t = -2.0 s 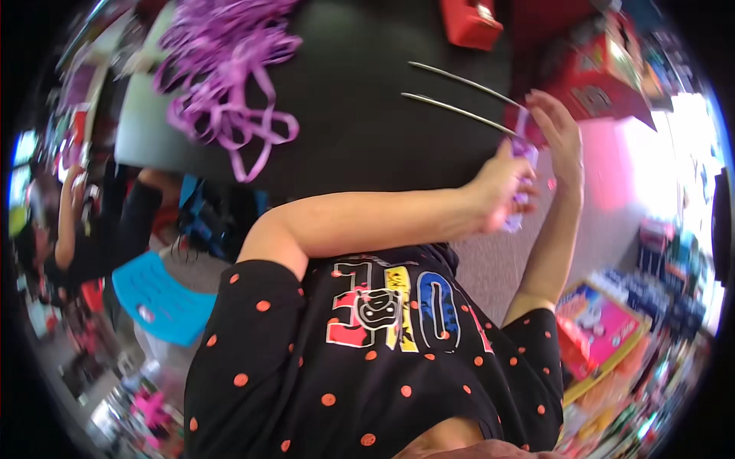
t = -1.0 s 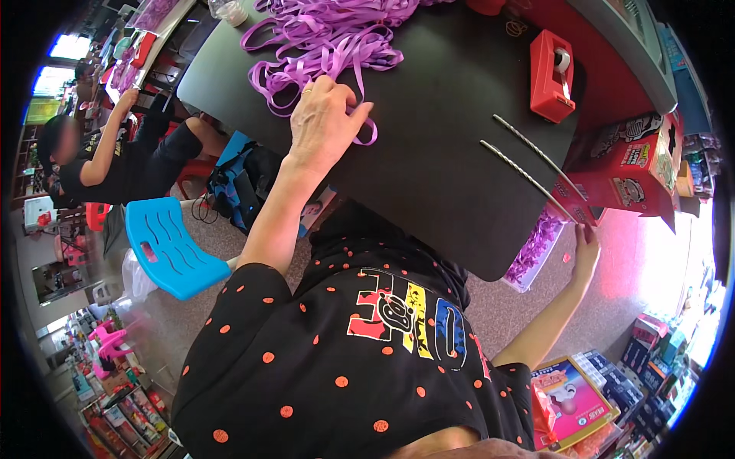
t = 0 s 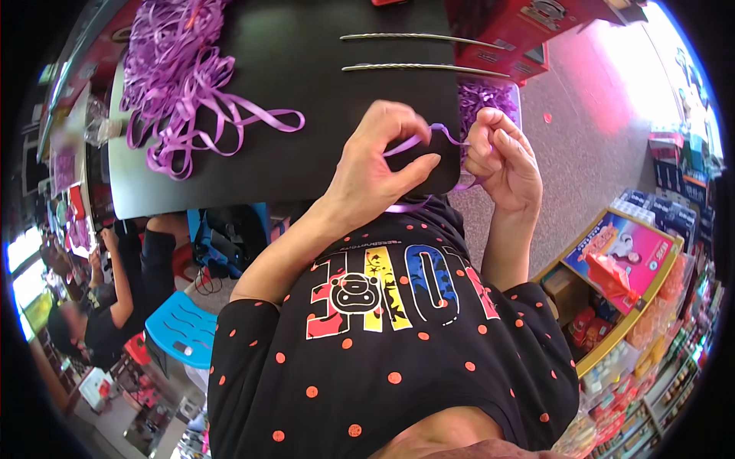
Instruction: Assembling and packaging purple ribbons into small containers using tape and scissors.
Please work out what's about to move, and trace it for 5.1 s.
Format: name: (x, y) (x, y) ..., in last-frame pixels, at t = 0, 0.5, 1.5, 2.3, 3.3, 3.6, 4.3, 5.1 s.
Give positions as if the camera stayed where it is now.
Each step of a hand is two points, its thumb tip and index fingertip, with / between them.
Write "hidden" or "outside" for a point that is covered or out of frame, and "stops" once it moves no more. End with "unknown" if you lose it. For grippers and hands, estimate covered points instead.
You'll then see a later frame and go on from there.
purple ribbon: (434, 133) (537, 145) (493, 53) (472, 57) (457, 82) (449, 82) (465, 126) (516, 136)
left hand: (436, 159)/(430, 142) (509, 155)/(513, 147) (484, 35)/(479, 32) (466, 42)/(463, 36) (468, 43)/(463, 38) (465, 43)/(462, 39) (469, 38)/(463, 34) unknown
right hand: (505, 133)/(480, 110) (583, 137)/(567, 121) (494, 58)/(481, 57) (476, 55)/(467, 46) (444, 105)/(445, 104) (436, 119)/(440, 117) (450, 214)/(454, 208) (582, 269)/(588, 232)

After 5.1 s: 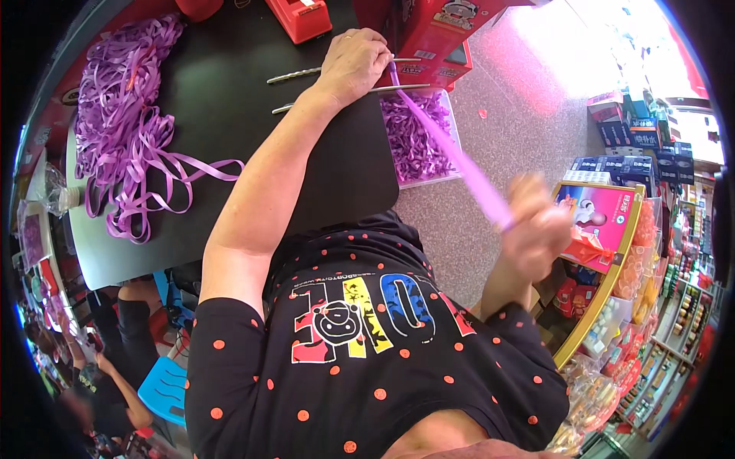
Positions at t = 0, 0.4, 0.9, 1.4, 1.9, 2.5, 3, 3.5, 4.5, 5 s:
purple ribbon: (442, 140) (398, 44) (405, 83) (402, 110) (413, 100) (395, 68) (397, 83) (398, 81) (398, 75) (398, 74)
right hand: (536, 245)/(531, 210) outside (392, 41)/(373, 40) (440, 175)/(427, 157) (524, 152)/(480, 103) (431, 22)/(402, 18) (430, 107)/(410, 103) (439, 84)/(420, 84) outside outside

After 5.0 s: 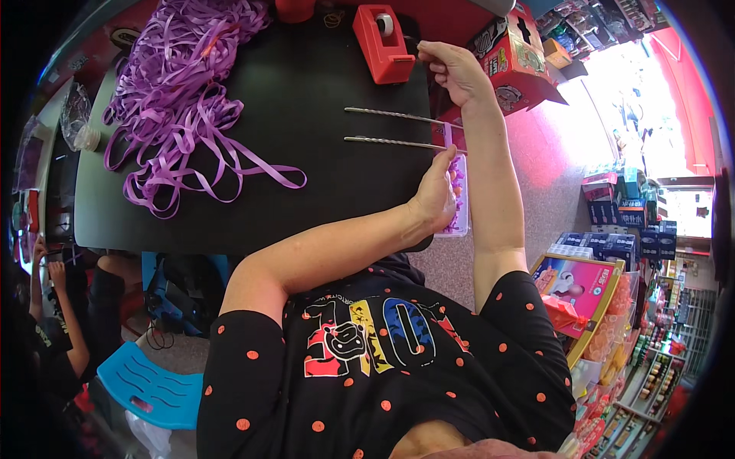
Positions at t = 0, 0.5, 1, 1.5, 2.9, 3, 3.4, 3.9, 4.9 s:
piece of clear tape: (411, 42) (405, 60) (448, 120) (460, 168) (446, 138) (445, 138) (443, 139) hidden hidden
right hand: (422, 44)/(420, 51) (410, 62)/(407, 70) (461, 109)/(453, 114) (469, 170)/(465, 165) (449, 133)/(452, 135) (448, 134)/(451, 134) (445, 138)/(450, 136) (442, 139)/(429, 132) (457, 138)/(448, 141)

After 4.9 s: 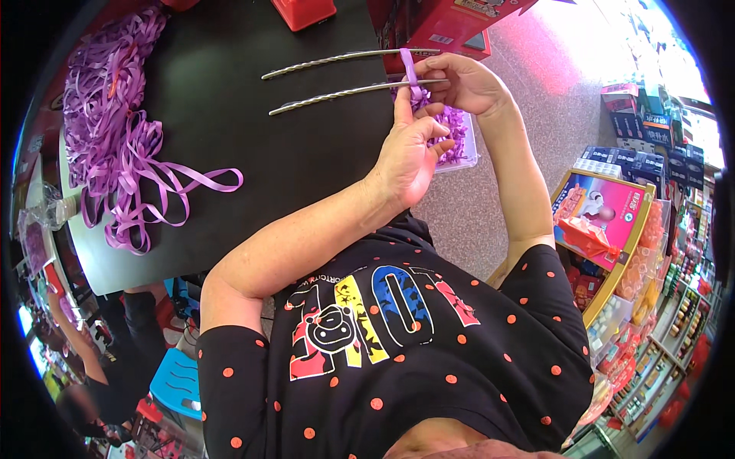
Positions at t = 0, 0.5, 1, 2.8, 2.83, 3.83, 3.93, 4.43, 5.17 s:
left hand: (443, 129)/(420, 83) (441, 129)/(421, 79) (438, 127)/(421, 82) (436, 124)/(424, 84) (435, 123)/(424, 84) (432, 124)/(424, 84) stops
right hand: (429, 61)/(419, 68) (435, 58)/(422, 68) (405, 70)/(395, 72) (422, 63)/(405, 66) (421, 62)/(403, 65) (417, 67)/(406, 62) (415, 69)/(404, 66) (404, 71)/(395, 69) (407, 73)/(398, 68)

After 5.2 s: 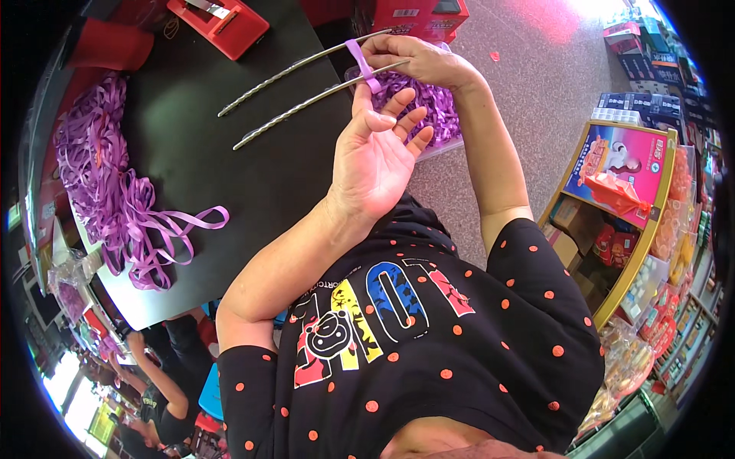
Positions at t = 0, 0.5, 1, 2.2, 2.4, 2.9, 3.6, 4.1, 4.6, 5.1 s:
purple ribbon: (363, 65) (363, 66) (364, 66) (364, 66) (366, 66) (371, 65) (367, 61) (382, 48) (433, 33) hidden
right hand: (368, 62)/(361, 58) (386, 45)/(365, 57) (385, 57)/(371, 54) (366, 65)/(354, 72) (365, 62)/(349, 69) (370, 60)/(375, 70) (403, 60)/(370, 49) (375, 35)/(363, 20) (421, 22)/(413, 14) (463, 104)/(458, 92)

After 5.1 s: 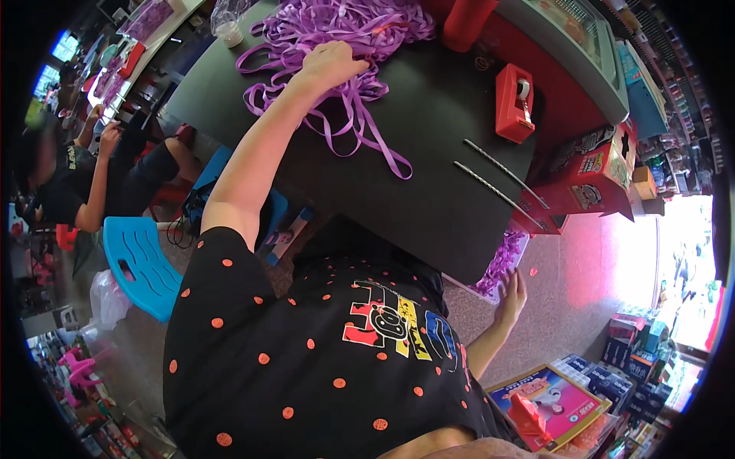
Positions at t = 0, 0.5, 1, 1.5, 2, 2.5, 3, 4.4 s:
purple ribbon: hidden (351, 56) (369, 52) (504, 306) (568, 237) (533, 202) (517, 208) (502, 210)
left hand: (364, 67)/(345, 65) (356, 57)/(349, 55) (373, 60)/(368, 54) (528, 286)/(526, 274) (572, 224)/(574, 220) (532, 180)/(540, 178) (530, 194)/(530, 189) (531, 195)/(529, 192)
right hand: (517, 274)/(517, 267) (513, 291)/(514, 283) (507, 288)/(509, 280) (517, 304)/(517, 277) (569, 262)/(569, 258) (531, 210)/(528, 211) (521, 207)/(517, 207) (485, 222)/(488, 218)

